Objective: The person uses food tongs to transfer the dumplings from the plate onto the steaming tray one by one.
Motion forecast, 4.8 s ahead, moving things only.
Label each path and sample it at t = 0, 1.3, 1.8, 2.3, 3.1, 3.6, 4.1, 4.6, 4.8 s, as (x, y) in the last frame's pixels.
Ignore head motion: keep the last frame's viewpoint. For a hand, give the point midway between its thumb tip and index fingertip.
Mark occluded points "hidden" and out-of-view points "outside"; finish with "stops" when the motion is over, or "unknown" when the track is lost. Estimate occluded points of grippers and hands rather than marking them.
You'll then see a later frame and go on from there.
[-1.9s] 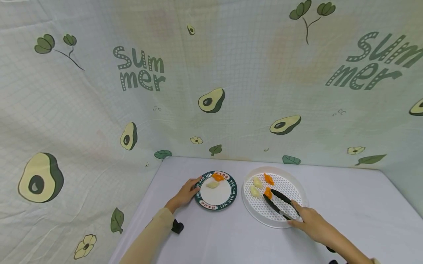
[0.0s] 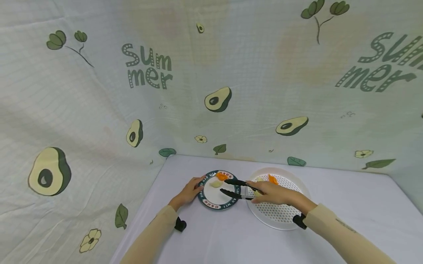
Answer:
black and steel food tongs: (252, 191) (243, 185) (243, 185) (244, 187) (256, 188) (274, 189) (301, 196) (317, 200) (318, 201)
pale cream dumpling: (216, 184) (216, 184) (216, 184) (216, 184) (227, 181) (244, 179) (268, 181) (284, 185) (284, 187)
right hand: (250, 194) (240, 188) (240, 189) (240, 189) (255, 190) (274, 191) (303, 199) (319, 203) (319, 202)

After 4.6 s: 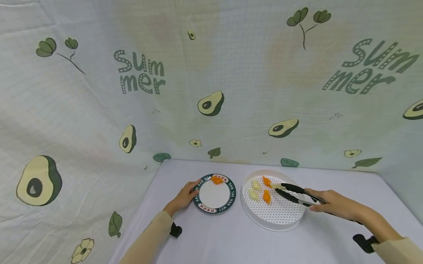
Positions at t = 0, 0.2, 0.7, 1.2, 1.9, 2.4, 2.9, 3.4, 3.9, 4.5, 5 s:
black and steel food tongs: (309, 199) (310, 200) (311, 202) (311, 202) (301, 192) (276, 186) (255, 184) (244, 184) stops
right hand: (311, 202) (312, 202) (312, 203) (312, 204) (300, 193) (275, 186) (251, 185) (240, 186) stops

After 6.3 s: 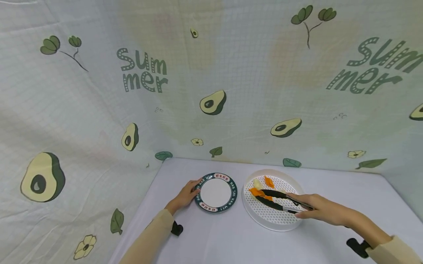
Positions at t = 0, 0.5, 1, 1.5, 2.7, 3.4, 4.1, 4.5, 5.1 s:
black and steel food tongs: (293, 205) (304, 213) (305, 216) (305, 215) (333, 202) (345, 211) (346, 211) (343, 208) (339, 205)
orange dumpling: (256, 193) (266, 203) (267, 208) stops
right hand: (294, 208) (305, 218) (305, 220) (304, 220) (339, 201) (354, 207) (357, 207) (352, 202) (344, 201)

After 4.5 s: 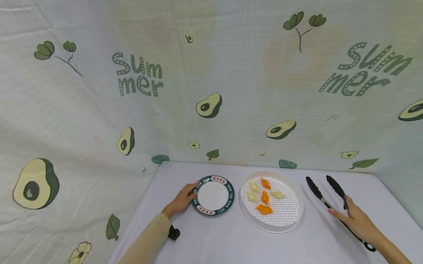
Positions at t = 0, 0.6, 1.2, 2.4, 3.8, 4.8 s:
black and steel food tongs: (338, 208) (334, 205) (322, 202) (265, 202) (226, 213) (226, 216)
right hand: (347, 202) (339, 201) (326, 198) (265, 201) (227, 213) (228, 216)

